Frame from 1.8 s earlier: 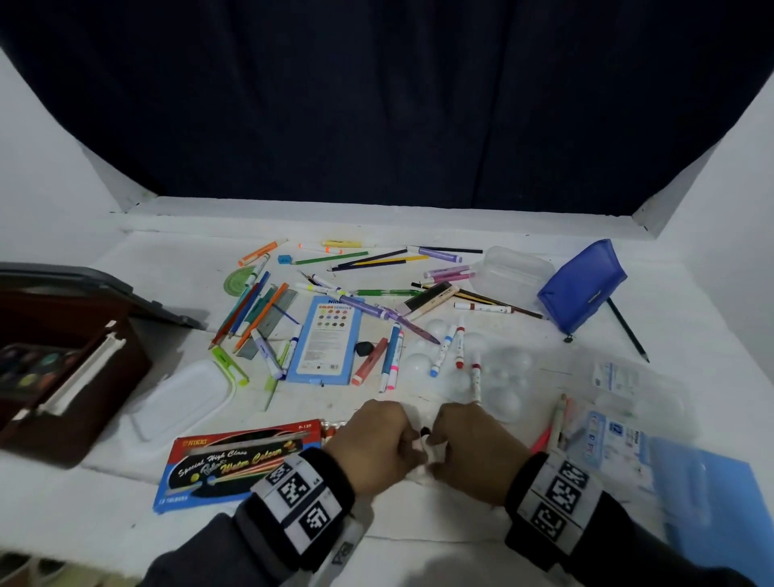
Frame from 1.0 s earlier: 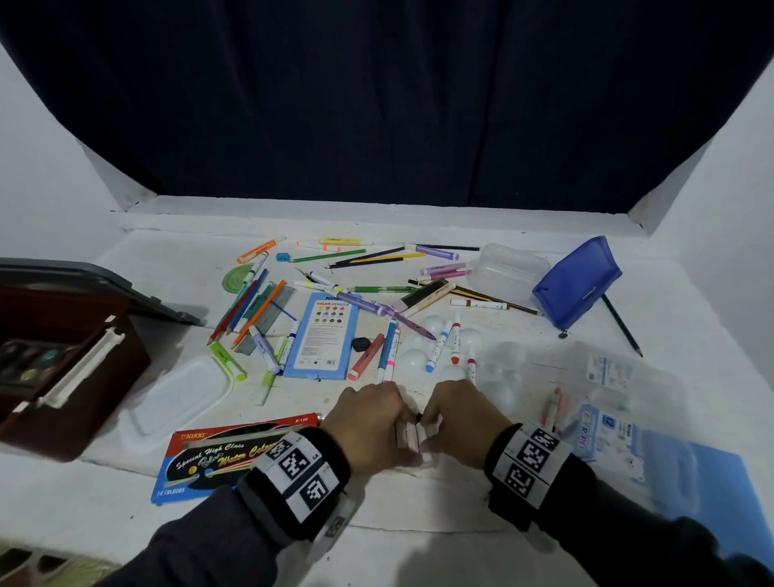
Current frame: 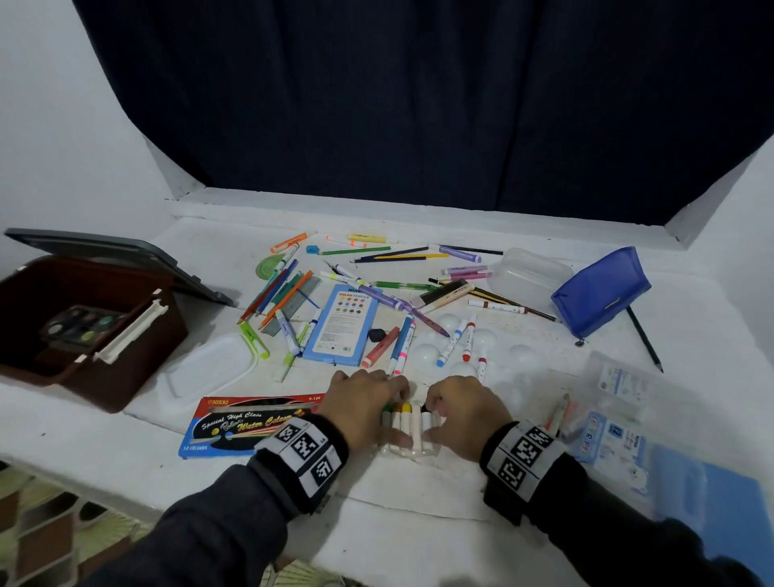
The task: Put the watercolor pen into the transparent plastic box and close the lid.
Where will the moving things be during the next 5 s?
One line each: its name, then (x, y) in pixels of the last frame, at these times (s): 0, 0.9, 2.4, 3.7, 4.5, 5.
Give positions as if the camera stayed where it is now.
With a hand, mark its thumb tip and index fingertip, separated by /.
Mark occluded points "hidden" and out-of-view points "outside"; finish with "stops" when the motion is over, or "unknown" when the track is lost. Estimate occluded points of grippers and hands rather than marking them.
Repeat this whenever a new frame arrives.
tray of paint tubes: (409, 431) (339, 427) hidden hidden hidden hidden
red and blue water colour carton: (254, 424) (267, 419) (267, 428) (77, 359) (84, 364) (75, 363)
left hand: (415, 442)/(405, 398) (272, 458)/(299, 389) (213, 425)/(234, 405) outside/(33, 295) outside/(25, 302) (57, 313)/(75, 303)
right hand: (419, 433)/(425, 406) (331, 449)/(334, 396) (268, 467)/(291, 397) (4, 349)/(52, 337) (41, 343)/(60, 338) (129, 329)/(131, 321)

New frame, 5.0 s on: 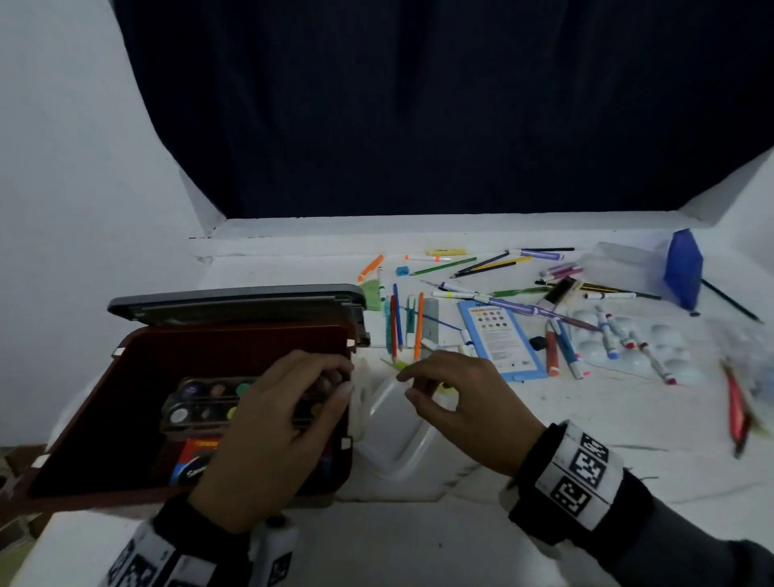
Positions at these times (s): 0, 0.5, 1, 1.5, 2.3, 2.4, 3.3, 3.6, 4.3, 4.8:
white plastic lid: (397, 430) (397, 430) (397, 393) (497, 370) (565, 272) (563, 273) (566, 413) (552, 431) (556, 420) (563, 419)
transparent plastic box: (623, 269) (623, 269) (623, 269) (623, 269) (609, 270) (607, 269) (611, 371) (592, 405) (562, 411) (563, 413)
left hand: (346, 390)/(353, 373) (469, 409)/(440, 381) (436, 410)/(387, 390) (539, 379)/(483, 327) (576, 262)/(554, 244) (574, 263)/(551, 244) (611, 452)/(554, 366) (574, 483)/(537, 387) (547, 410)/(542, 390) (584, 414)/(559, 372)
right hand: (406, 391)/(396, 381) (585, 411)/(572, 396) (615, 407)/(598, 392) (602, 354)/(594, 346) (605, 278)/(590, 241) (604, 277)/(590, 239) (672, 391)/(648, 333) (668, 445)/(623, 348) (639, 419)/(597, 362) (633, 390)/(592, 352)

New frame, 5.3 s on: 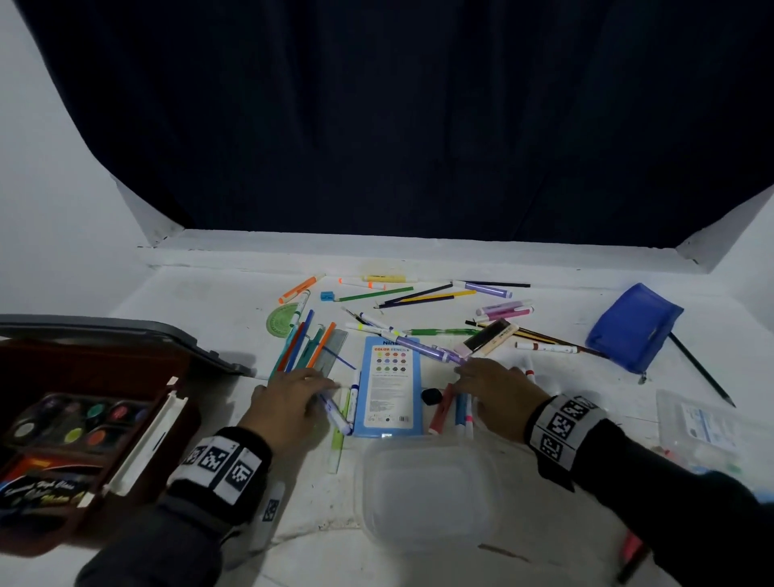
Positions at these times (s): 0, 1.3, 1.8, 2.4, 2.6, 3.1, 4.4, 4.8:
pale lavender marker: (333, 411) (382, 415) (408, 483) (420, 487) stops
blue marker: (461, 409) (454, 425) (442, 464) (423, 472) stops
neon yellow-green marker: (289, 412) (289, 412) (289, 412) (289, 412) (289, 412) (303, 426) (361, 373) (383, 494)
salmon red marker: (443, 410) (443, 410) (443, 410) (443, 410) (443, 410) (453, 412) (471, 329) (463, 441)
left hand: (311, 407)/(340, 385) (368, 402)/(369, 405) (396, 489)/(404, 468) (411, 489)/(408, 462) (418, 489)/(410, 461) (304, 422)/(323, 399) (345, 369)/(342, 355) (385, 499)/(385, 480)
right hand: (480, 398)/(449, 380) (466, 432)/(462, 420) (459, 459)/(442, 449) (445, 469)/(424, 460) (447, 464)/(423, 451) (463, 391)/(446, 386) (463, 336)/(456, 335) (460, 433)/(454, 430)

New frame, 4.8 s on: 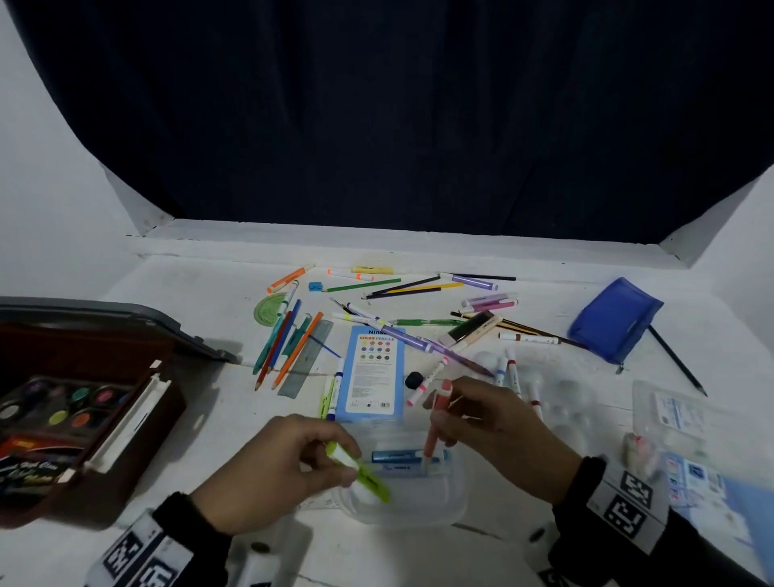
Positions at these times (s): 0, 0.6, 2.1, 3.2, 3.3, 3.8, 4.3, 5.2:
neon yellow-green marker: (359, 472) (378, 496) (399, 496) stops
salmon red marker: (437, 421) (439, 456) (405, 483) stops
light green marker: (327, 397) (327, 397) (322, 403) (301, 351) (294, 368) (284, 419) (269, 445) (392, 472)
purple marker: (409, 338) (409, 338) (402, 333) (414, 330) (420, 332) (424, 375) (382, 403) (402, 454)
left hand: (359, 476)/(361, 458) (371, 491)/(374, 477) (322, 398)/(327, 369) (312, 335)/(316, 320) (307, 340)/(319, 321) (289, 426)/(301, 396) (273, 456)/(287, 420) (385, 473)/(399, 453)
right hand: (434, 414)/(428, 411) (442, 449)/(434, 439) (421, 355)/(416, 351) (433, 340)/(412, 341) (433, 347)/(418, 350) (421, 420)/(421, 376) (380, 414)/(369, 406) (406, 455)/(394, 451)

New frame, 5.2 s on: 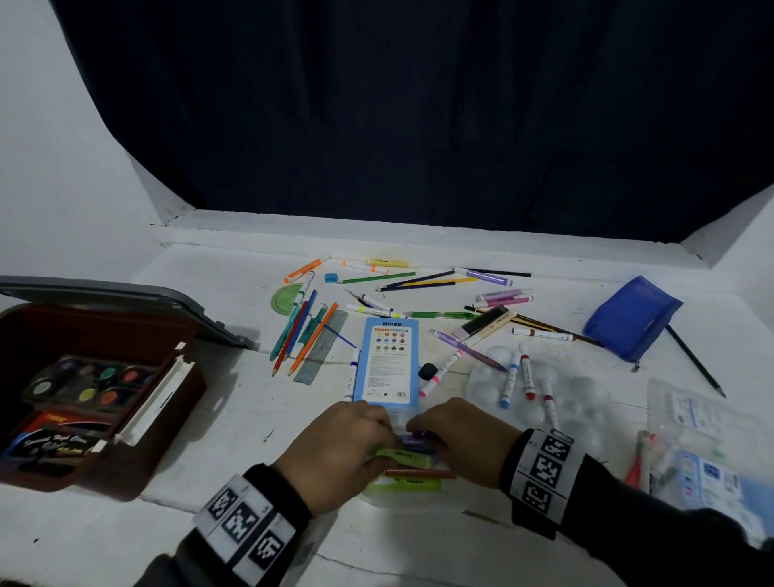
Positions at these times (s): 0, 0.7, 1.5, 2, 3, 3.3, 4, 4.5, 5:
light green marker: (405, 458) (429, 447) (425, 453) stops
teal green marker: (312, 326) (312, 326) (312, 326) (315, 320) (319, 318) (335, 343) (407, 407) (400, 405) (398, 450)
left hand: (399, 458)/(412, 440) (438, 444)/(441, 425) (410, 425)/(409, 420) (310, 339)/(313, 331) (318, 331)/(309, 335) (347, 359)/(335, 365) (403, 417)/(415, 407) (412, 417)/(397, 352) (400, 437)/(382, 428)
right hand: (419, 442)/(407, 438) (448, 414)/(428, 405) (432, 409)/(423, 399) (396, 370)/(392, 365) (402, 377)/(399, 367) (439, 407)/(425, 389) (447, 461)/(435, 420) (446, 461)/(438, 426) (447, 454)/(438, 429)

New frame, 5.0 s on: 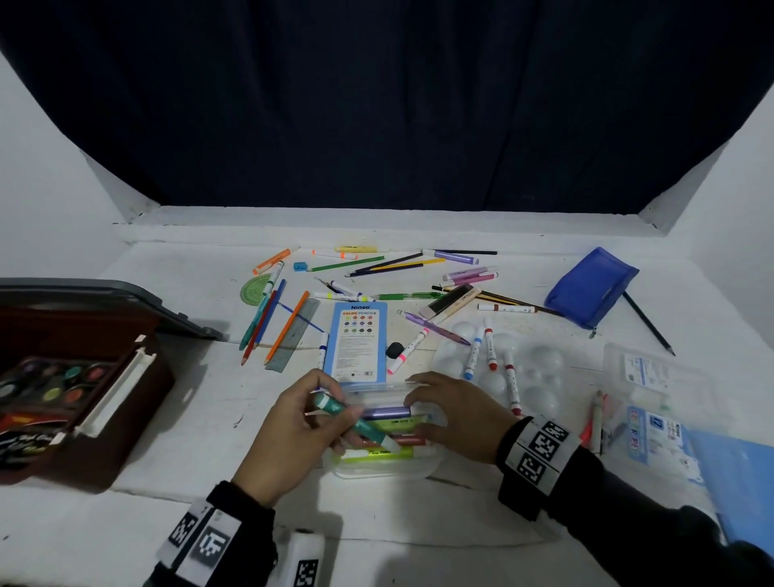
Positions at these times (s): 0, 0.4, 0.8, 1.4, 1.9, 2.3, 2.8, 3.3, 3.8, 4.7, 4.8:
teal green marker: (357, 422) (354, 442) (375, 431) (387, 439) (383, 447) (383, 441) (384, 436) (384, 434) (382, 434) hidden hidden
left hand: (358, 409)/(341, 403) (349, 441)/(357, 430) (364, 423)/(368, 414) (384, 431)/(377, 428) (371, 460)/(376, 443) (362, 453)/(367, 436) (371, 436)/(370, 422) (372, 438)/(376, 418) (345, 384)/(355, 376) (398, 278)/(403, 279) (420, 265)/(427, 265)
right hand: (409, 424)/(401, 402) (408, 425)/(403, 405) (409, 426)/(402, 402) (415, 425)/(402, 403) (406, 433)/(401, 406) (414, 443)/(401, 406) (417, 416)/(404, 402) (412, 416)/(401, 398) (441, 328)/(434, 324) (456, 294)/(445, 281) (465, 272)/(460, 268)

